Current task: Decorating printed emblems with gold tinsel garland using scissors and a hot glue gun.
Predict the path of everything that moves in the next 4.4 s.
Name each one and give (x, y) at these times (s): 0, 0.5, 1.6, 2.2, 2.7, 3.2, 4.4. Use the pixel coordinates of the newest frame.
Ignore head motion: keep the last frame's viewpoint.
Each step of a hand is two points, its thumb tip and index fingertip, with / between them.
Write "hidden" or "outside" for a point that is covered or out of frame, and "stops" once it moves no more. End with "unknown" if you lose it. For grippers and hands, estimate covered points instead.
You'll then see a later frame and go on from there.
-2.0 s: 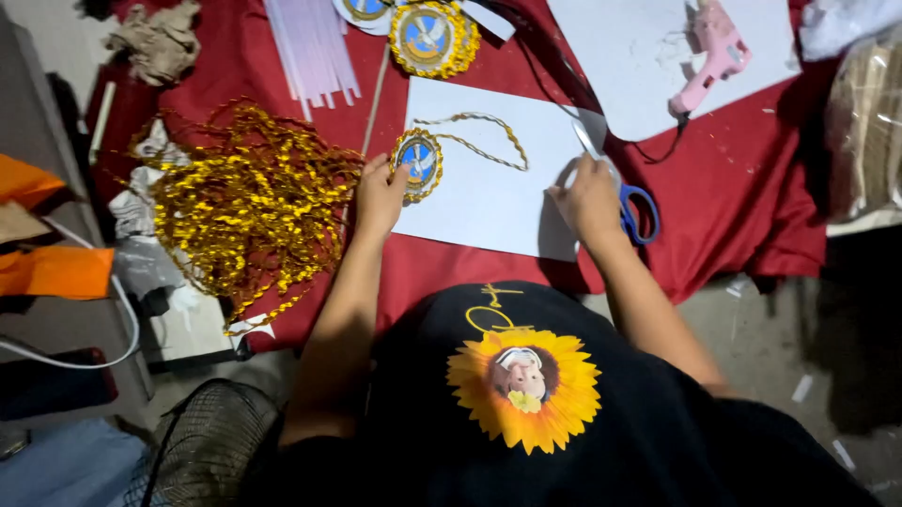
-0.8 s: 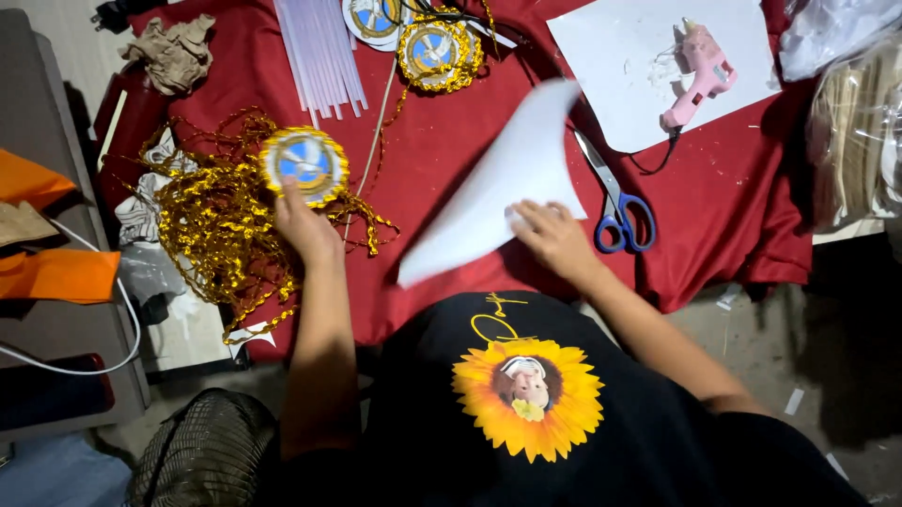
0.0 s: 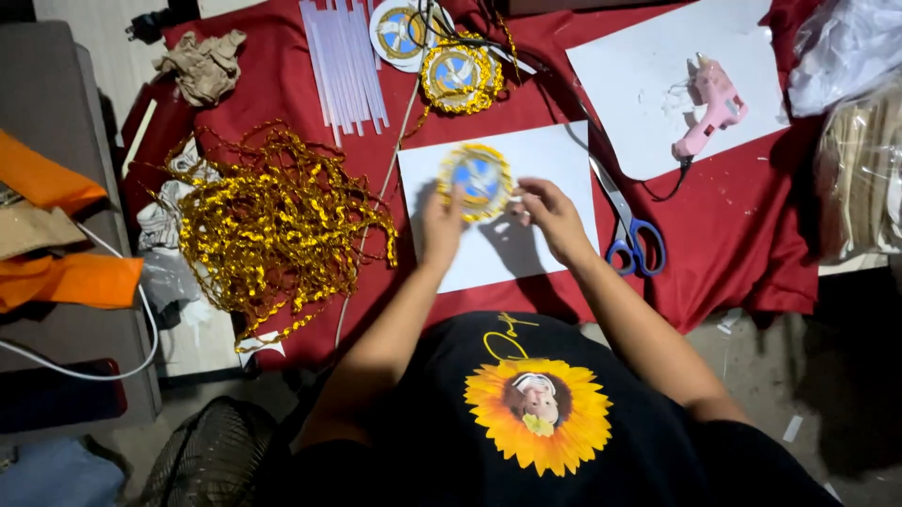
gold-trimmed round emblem: (475, 183) (554, 144) (465, 80) (476, 105) (472, 80) (470, 90) (482, 74)
stack of gold-trimmed emblems: (461, 76) (461, 76) (461, 76) (474, 84) (470, 70) (470, 91) (482, 77)
cut strand of gold tinsel: (419, 123) (425, 91) (224, 84) stops
left hand: (452, 184)/(455, 181) (443, 116)/(434, 105) (419, 120)/(404, 103) (454, 102)/(439, 74) (442, 88)/(434, 57) (451, 77)/(431, 50) (505, 221)/(506, 211)
right hand: (525, 198)/(520, 188) (573, 151)/(571, 159) (517, 58)/(516, 54) (492, 94)/(496, 81) (492, 89)/(496, 59) (514, 93)/(519, 78) (545, 250)/(534, 217)

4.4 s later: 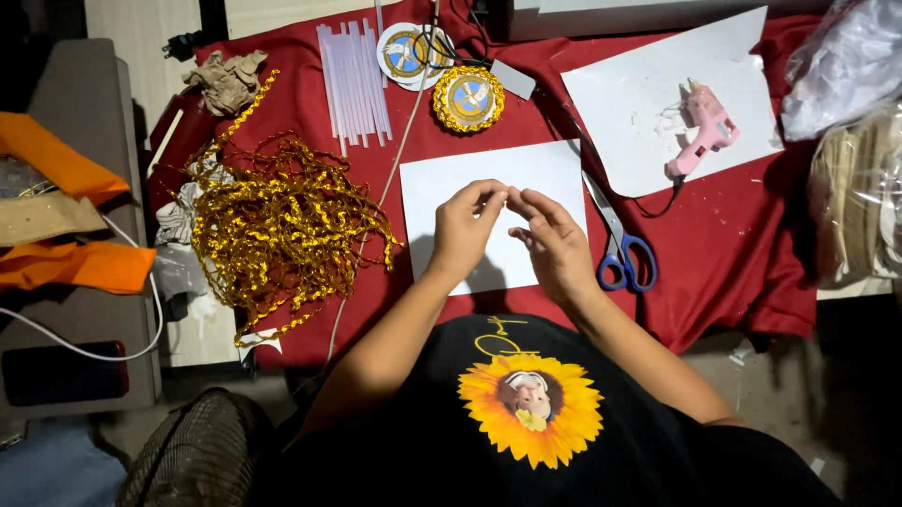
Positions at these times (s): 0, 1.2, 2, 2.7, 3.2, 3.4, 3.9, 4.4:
plain round printed emblem: (404, 52) (404, 52) (404, 52) (404, 52) (415, 17) (414, 15) (436, 50) (467, 194)
left hand: (499, 193)/(499, 184) (489, 239)/(496, 224) (394, 62)/(398, 58) (399, 1)/outside (414, 48)/outside (415, 35)/(402, 17) (413, 64)/(414, 42) (450, 201)/(450, 196)
right hand: (537, 219)/(527, 193) (505, 225)/(498, 222) (552, 102)/(564, 113) (530, 115)/(532, 95) (530, 120)/(532, 98) (532, 121)/(532, 99) (536, 125)/(542, 100) (495, 238)/(483, 211)

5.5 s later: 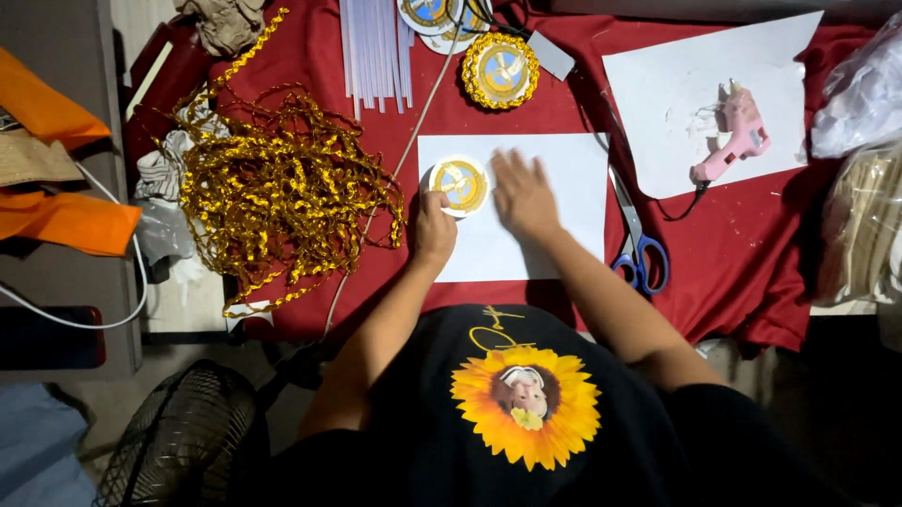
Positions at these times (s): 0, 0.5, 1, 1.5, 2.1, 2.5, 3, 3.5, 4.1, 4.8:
plain round printed emblem: (458, 186) (459, 187) (464, 188) (463, 187) (512, 202) (508, 166) (459, 169) stops
tangled pile of gold tinsel: (282, 194) (282, 194) (282, 194) (282, 194) (282, 194) (282, 194) (282, 194) (282, 194) (282, 194) (267, 175)
left hand: (440, 207)/(441, 201) (442, 208)/(443, 199) (444, 208)/(446, 202) (446, 208)/(446, 201) (479, 205)/(488, 192) (410, 186)/(415, 176) (387, 205)/(387, 190) (427, 244)/(426, 235) (406, 219)/(406, 208) (364, 206)/(348, 186)
right hand: (496, 193)/(496, 158) (505, 173)/(524, 136) (498, 173)/(528, 134) (521, 165)/(523, 133) (530, 184)/(530, 174) (551, 158)/(530, 157) (539, 181)/(542, 171) (428, 196)/(419, 184) (414, 184)/(394, 181) (478, 169)/(476, 173)

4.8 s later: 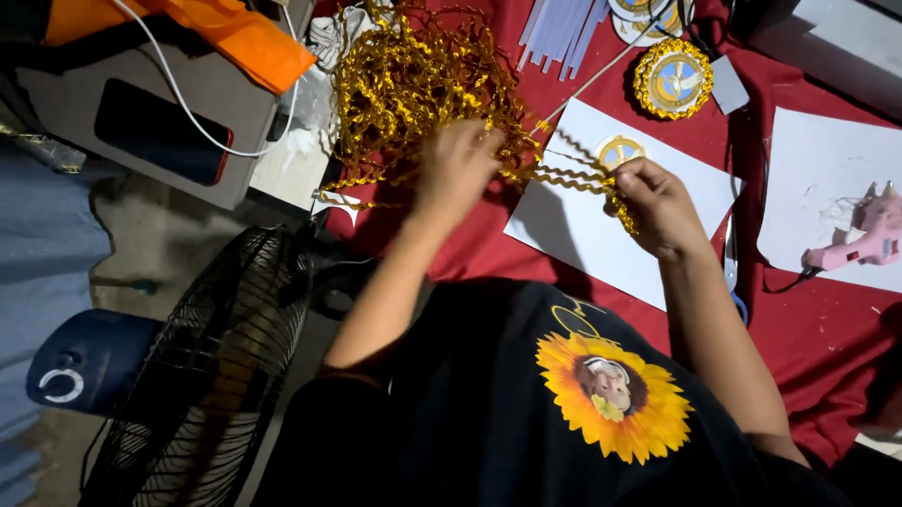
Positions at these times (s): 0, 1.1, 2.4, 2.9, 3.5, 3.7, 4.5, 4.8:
tangled pile of gold tinsel: (423, 92) (427, 106) (426, 113) (422, 116) (410, 111) (413, 108) (436, 95) (439, 105)
left hand: (497, 162)/(496, 137) (297, 60)/(301, 38) unknown
right hand: (620, 178)/(615, 181) (527, 247)/(512, 240) (657, 157)/(662, 146) (573, 202)/(577, 187) (504, 165)/(515, 148) (528, 128)/(529, 126) (656, 146)/(662, 135) (671, 195)/(675, 183)

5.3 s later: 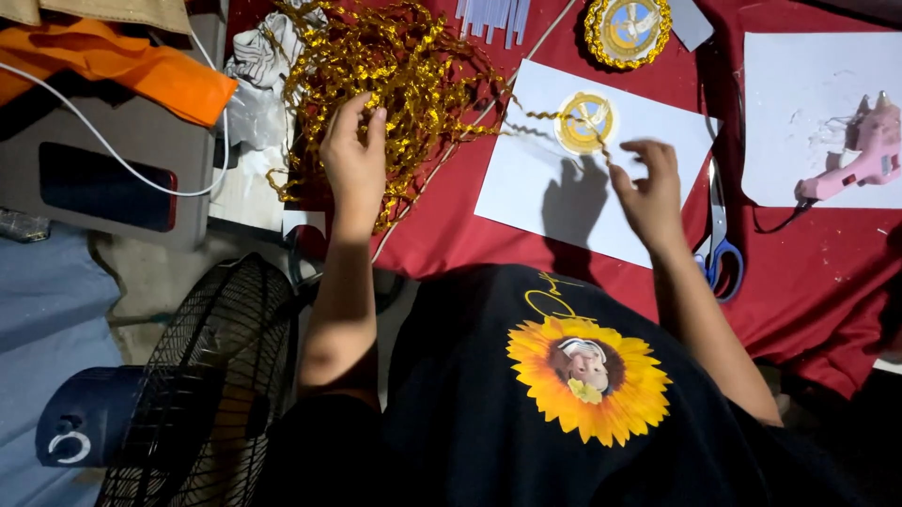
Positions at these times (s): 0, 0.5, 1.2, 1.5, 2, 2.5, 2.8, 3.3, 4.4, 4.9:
tangled pile of gold tinsel: (388, 99) (387, 95) (395, 107) (392, 106) (394, 106) (403, 103) (394, 102) (382, 102) (383, 112) (373, 126)
cut strand of gold tinsel: hidden hidden hidden hidden hidden hidden hidden hidden outside (495, 28)
left hand: (380, 111)/(367, 93) (374, 140)/(364, 123) (245, 117)/(251, 102) (162, 130)/(145, 101) (225, 109)/(220, 87) (391, 106)/(388, 89) (517, 129)/(506, 105) (287, 126)/(286, 103) outside/(332, 3) (424, 20)/(431, 24)
right hand: (610, 165)/(617, 147) (460, 112)/(458, 107) (629, 144)/(616, 137) (669, 138)/(652, 128) (678, 144)/(646, 125) (587, 211)/(565, 214) (572, 242)/(554, 239) (557, 161)/(557, 136) (464, 193)/(450, 159) (509, 131)/(505, 109)

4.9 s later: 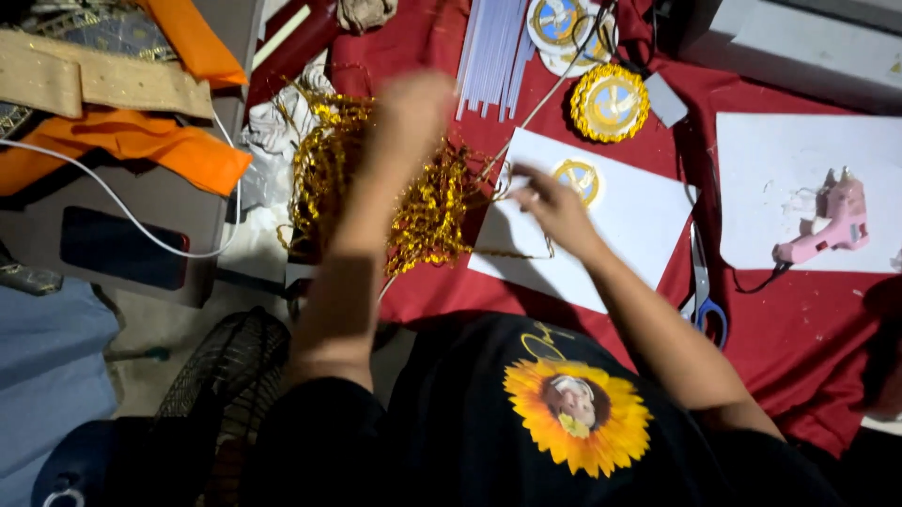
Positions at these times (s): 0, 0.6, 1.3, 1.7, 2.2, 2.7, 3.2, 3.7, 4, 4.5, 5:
plain round printed emblem: (575, 183) (575, 183) (575, 183) (575, 183) (575, 183) (574, 198) (532, 186) (526, 190) (523, 192) (524, 191) (522, 184)
tangled pile of gold tinsel: (388, 186) (397, 184) (374, 177) (356, 165) (369, 183) stops
cut strand of gold tinsel: (502, 97) (706, 190) (614, 253) (582, 270) (563, 242) (530, 284) (520, 310) (528, 303) (531, 304) (541, 295) (554, 288)
left hand: (438, 94)/(444, 97) (436, 170)/(443, 175) (496, 232)/(507, 164) (403, 166)/(400, 155) (566, 230)/(575, 201) (555, 230)/(563, 203) (531, 193)/(527, 185) (528, 200)/(522, 189) stops
right hand: (515, 194)/(511, 173) outside/(892, 177) (651, 248)/(627, 255) (656, 277)/(645, 280) (563, 275)/(562, 261) (552, 288)/(550, 280) (535, 281)/(534, 269) (560, 266)/(563, 252) (562, 257)/(568, 251) (588, 242)/(590, 237) (605, 241)/(606, 228)

